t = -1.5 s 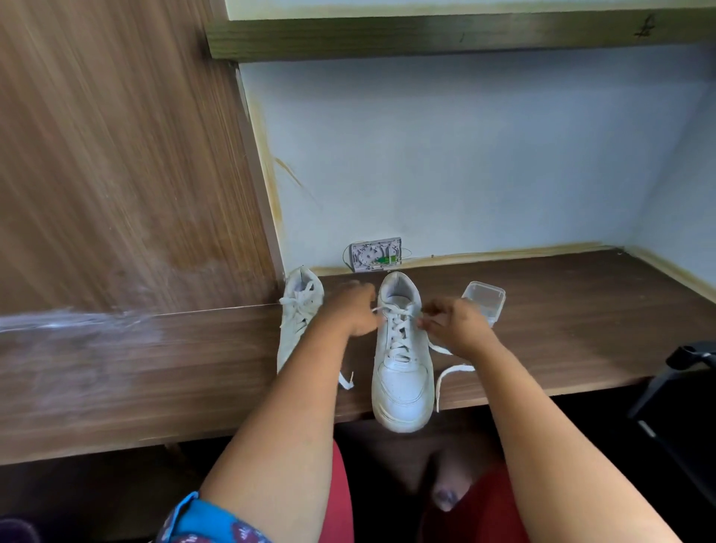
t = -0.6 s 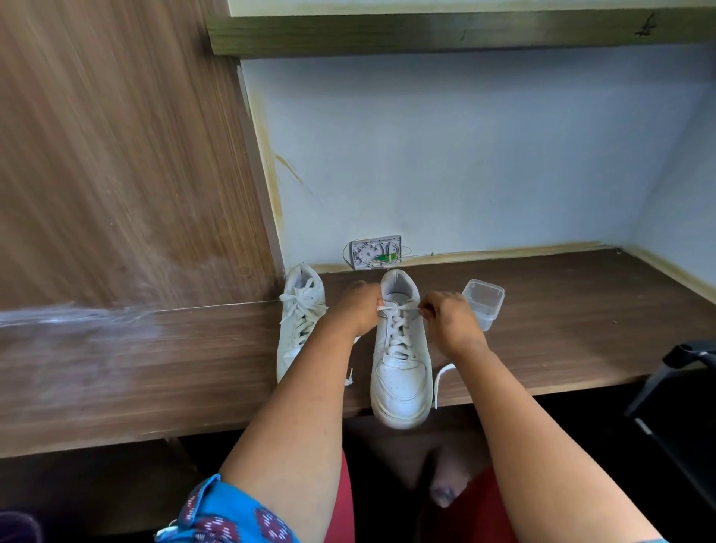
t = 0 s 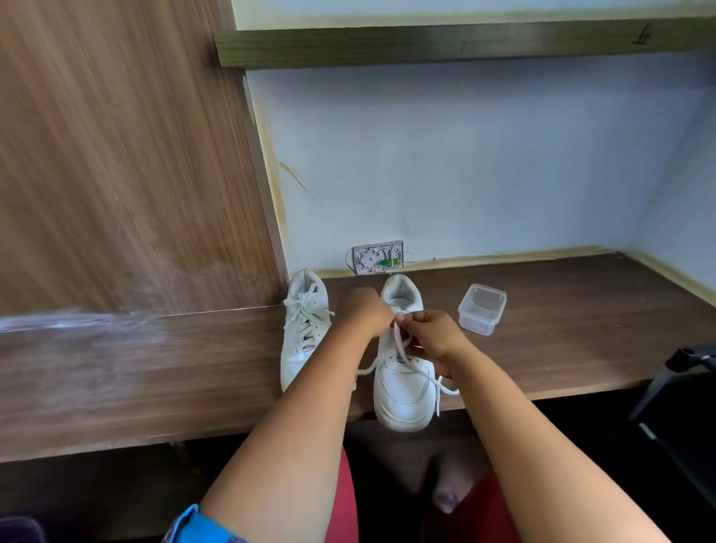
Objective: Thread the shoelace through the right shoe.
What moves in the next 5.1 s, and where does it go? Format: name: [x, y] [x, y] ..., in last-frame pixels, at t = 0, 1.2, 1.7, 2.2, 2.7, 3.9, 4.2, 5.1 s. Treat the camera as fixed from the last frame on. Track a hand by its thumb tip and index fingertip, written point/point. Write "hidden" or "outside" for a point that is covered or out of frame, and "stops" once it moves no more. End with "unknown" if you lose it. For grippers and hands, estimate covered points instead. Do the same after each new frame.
white shoelace: [402, 345] [401, 336] [399, 335] [401, 332] [396, 346] [401, 332] stops
left hand: [386, 309]/[374, 317] [398, 307]/[396, 309] [402, 302]/[403, 307] [365, 302]/[368, 306] [387, 309]/[382, 311] [391, 314]/[396, 307] [389, 313]/[395, 309] [388, 307]/[392, 306]
right hand: [396, 319]/[392, 331] [432, 299]/[434, 296] [408, 312]/[432, 325] [430, 332]/[454, 339] [394, 325]/[404, 324] [409, 305]/[411, 300] [450, 265]/[446, 267] [401, 303]/[401, 304]

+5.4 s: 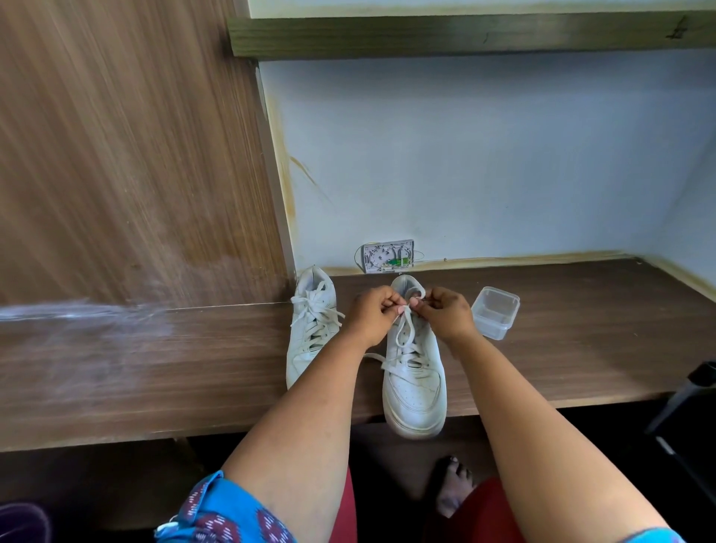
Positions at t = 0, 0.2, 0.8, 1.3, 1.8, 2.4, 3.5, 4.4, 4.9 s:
left hand: [398, 309]/[402, 305] [399, 308]/[403, 306] [398, 312]/[405, 305] [399, 313]/[404, 311] [394, 317]/[405, 314] [398, 293]/[398, 290] [403, 318]/[405, 310] [403, 317]/[408, 309] [402, 310]/[405, 308]
right hand: [410, 301]/[412, 303] [406, 305]/[413, 320] [400, 320]/[420, 303] [403, 323]/[413, 329] [412, 334]/[422, 344] [409, 378]/[409, 372] [408, 321]/[413, 318] [411, 328]/[415, 325] [414, 321]/[414, 324]

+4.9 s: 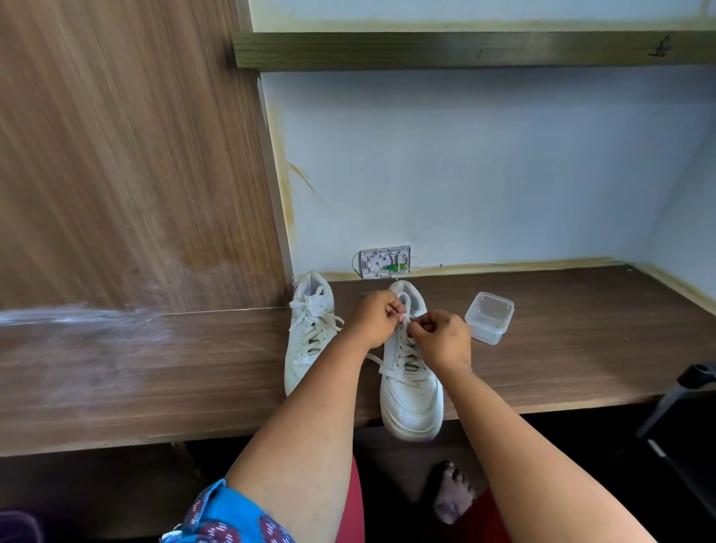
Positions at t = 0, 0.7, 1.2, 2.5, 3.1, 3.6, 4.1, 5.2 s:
left hand: [399, 315]/[402, 313] [395, 318]/[399, 317] [394, 317]/[400, 316] [396, 316]/[398, 315] [399, 319]/[398, 317] [403, 327]/[396, 315] [404, 333]/[396, 320] [378, 272]/[385, 267]
right hand: [411, 325]/[411, 329] [402, 320]/[407, 321] [403, 320]/[405, 316] [402, 310]/[403, 310] [415, 285]/[413, 293] [409, 297]/[409, 287] [415, 302]/[412, 289] [386, 329]/[379, 336]

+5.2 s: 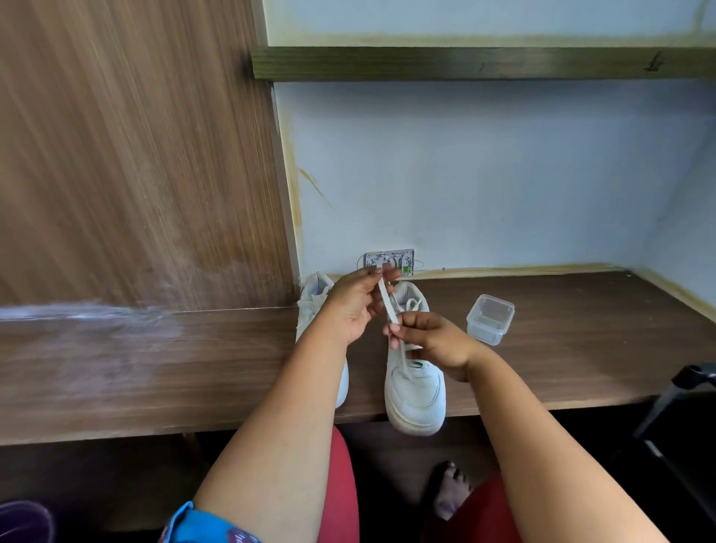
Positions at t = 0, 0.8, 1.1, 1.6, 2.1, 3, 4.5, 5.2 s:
white shoelace: [398, 330] [408, 321] [409, 325] [409, 329] [409, 330] [408, 328] [418, 330] [414, 334]
left hand: [383, 272]/[391, 267] [377, 274]/[378, 272] [400, 314]/[403, 302] [402, 314]/[404, 311] [401, 314]/[403, 314] [401, 319]/[402, 317] [388, 314]/[394, 303] [398, 323]/[405, 314]
right hand: [390, 326]/[384, 333] [440, 283]/[437, 282] [419, 302]/[424, 294] [414, 306]/[423, 297] [405, 303]/[410, 307] [405, 332]/[423, 307] [503, 342]/[496, 335] [427, 317]/[428, 316]

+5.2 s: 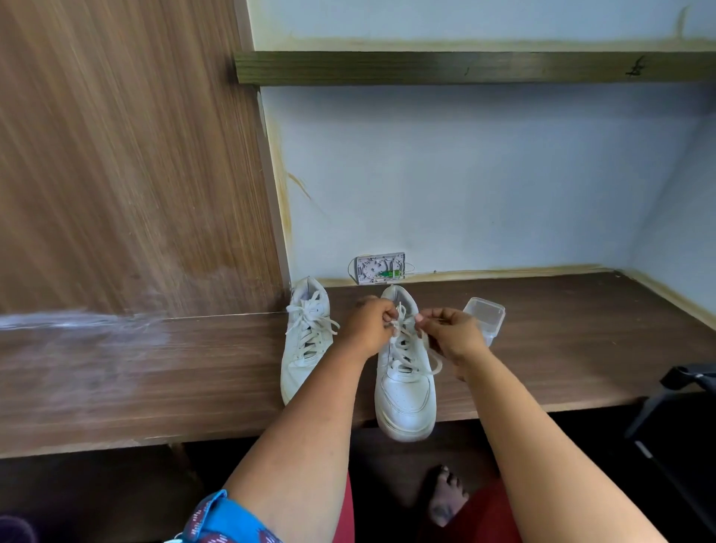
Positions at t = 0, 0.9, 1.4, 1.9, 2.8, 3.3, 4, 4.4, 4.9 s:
left hand: [387, 328]/[395, 319] [388, 320]/[391, 323] [385, 317]/[393, 314] [388, 321]/[394, 319] [388, 324]/[392, 324] [386, 328]/[391, 322] [390, 326]/[392, 321] [396, 335]/[386, 321] [389, 337]/[388, 335]
right hand: [416, 322]/[417, 321] [398, 330]/[399, 328] [400, 327]/[416, 323] [400, 322]/[419, 321] [401, 325]/[408, 314] [389, 327]/[397, 315] [474, 255]/[470, 255] [473, 263]/[470, 265] [402, 346]/[399, 338]

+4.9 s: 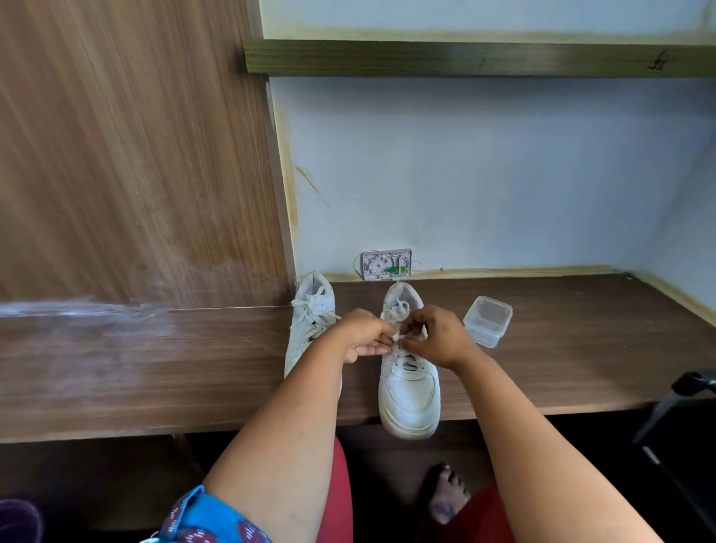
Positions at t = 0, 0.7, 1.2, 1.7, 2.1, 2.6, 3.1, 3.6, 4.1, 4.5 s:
left hand: [394, 334]/[393, 331] [390, 317]/[396, 312] [395, 321]/[402, 321] [392, 318]/[399, 318] [392, 317]/[395, 312] [390, 323]/[396, 316] [395, 320]/[398, 316] stops
right hand: [407, 343]/[404, 336] [413, 342]/[409, 337] [409, 338]/[419, 344] [422, 315]/[416, 313] [418, 313]/[410, 311] [411, 313]/[403, 313] [410, 315]/[410, 307] [400, 335]/[415, 344] [393, 330]/[412, 338] [406, 331]/[419, 342]

